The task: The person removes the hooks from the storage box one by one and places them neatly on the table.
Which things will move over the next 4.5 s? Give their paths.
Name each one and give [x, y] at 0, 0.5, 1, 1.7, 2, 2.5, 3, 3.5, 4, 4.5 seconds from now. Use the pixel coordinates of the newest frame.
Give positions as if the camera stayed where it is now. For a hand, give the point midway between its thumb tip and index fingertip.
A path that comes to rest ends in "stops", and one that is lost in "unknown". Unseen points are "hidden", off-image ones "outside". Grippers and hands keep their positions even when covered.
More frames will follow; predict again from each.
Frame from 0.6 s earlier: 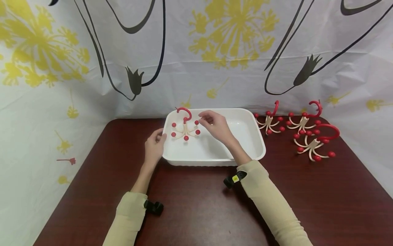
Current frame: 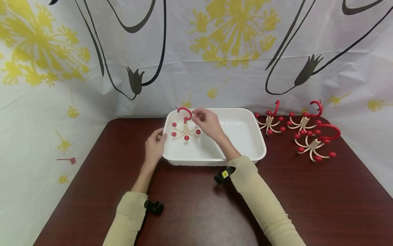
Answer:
cream multi-arm hanger with red hook and ball tips: [185, 127] [186, 126] [188, 127] [198, 123] [205, 122] [219, 120] [233, 119] [249, 119] [263, 121] [273, 124]
right hand: [195, 116] [192, 117] [195, 117] [208, 114] [216, 112] [230, 109] [247, 108] [265, 108] [279, 109] [291, 113]

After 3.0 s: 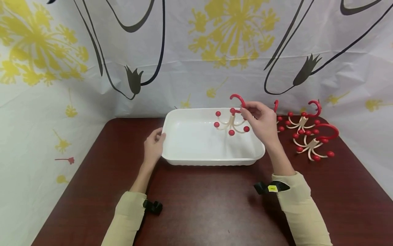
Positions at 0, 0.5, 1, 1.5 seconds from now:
cream multi-arm hanger with red hook and ball tips: [232, 119] [248, 119] [261, 121] [272, 123]
right hand: [246, 108] [264, 107] [278, 109] [289, 113]

